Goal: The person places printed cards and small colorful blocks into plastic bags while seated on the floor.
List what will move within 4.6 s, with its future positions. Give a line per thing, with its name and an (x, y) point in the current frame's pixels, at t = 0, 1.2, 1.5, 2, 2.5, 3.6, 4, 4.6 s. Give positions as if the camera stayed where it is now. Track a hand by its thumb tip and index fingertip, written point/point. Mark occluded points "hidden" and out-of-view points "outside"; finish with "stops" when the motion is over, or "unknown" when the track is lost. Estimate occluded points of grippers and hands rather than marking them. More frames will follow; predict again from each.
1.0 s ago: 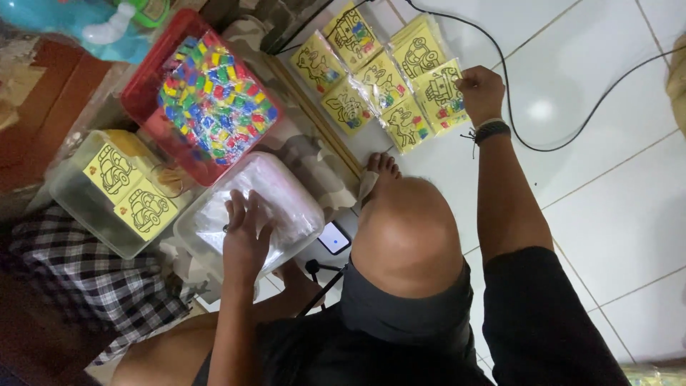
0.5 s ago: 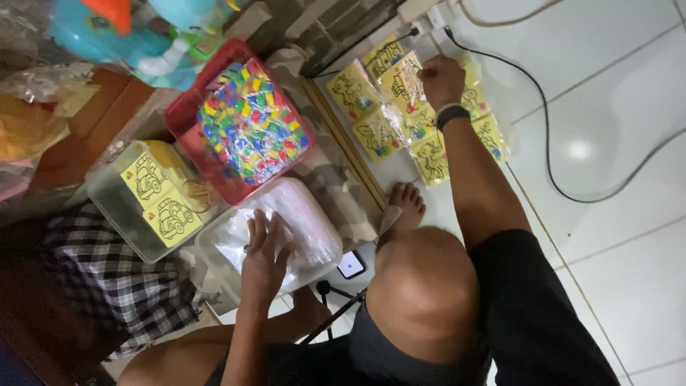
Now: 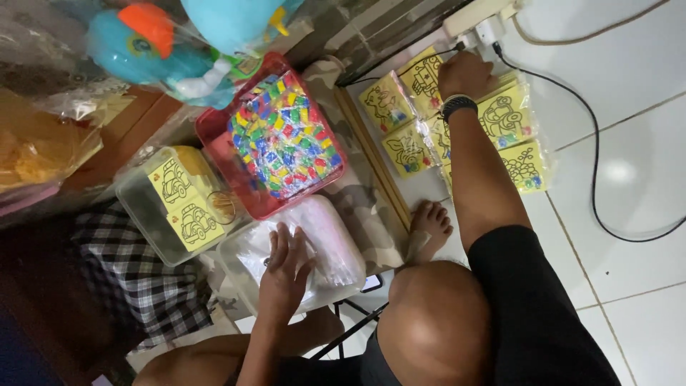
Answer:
bagged yellow card with colorful blocks: (427, 79) (416, 113) stops
clear plastic bag: hidden (300, 257) (301, 243) (254, 279) (232, 311) (213, 329) (217, 334) (234, 327)
left hand: (311, 266)/(301, 232) (297, 258)/(301, 250) (294, 242)/(291, 235) (223, 275)/(234, 265) (208, 308)/(210, 284) outside/(150, 360) (235, 325)/(229, 316) (232, 313)/(225, 296)
right hand: (451, 66)/(452, 73) (537, 211)/(534, 204) (497, 237)/(496, 242) (264, 277)/(264, 250) (226, 304)/(228, 287) (215, 325)/(185, 301) (199, 346)/(167, 327) (222, 330)/(218, 330)

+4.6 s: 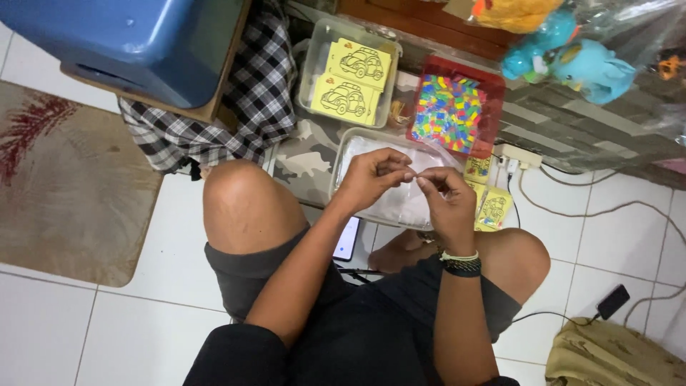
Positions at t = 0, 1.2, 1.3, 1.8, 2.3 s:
clear plastic bag: (413, 184) (385, 170) (386, 169) (385, 173) (386, 175)
yellow card with car drawing: (344, 101) (344, 101) (344, 101) (341, 92) (349, 87)
left hand: (407, 176)/(407, 162) (382, 184)/(385, 181) stops
right hand: (417, 179)/(421, 176) (333, 109)/(327, 77) (335, 107)/(326, 74) (350, 97)/(336, 74) (348, 91)/(350, 79)

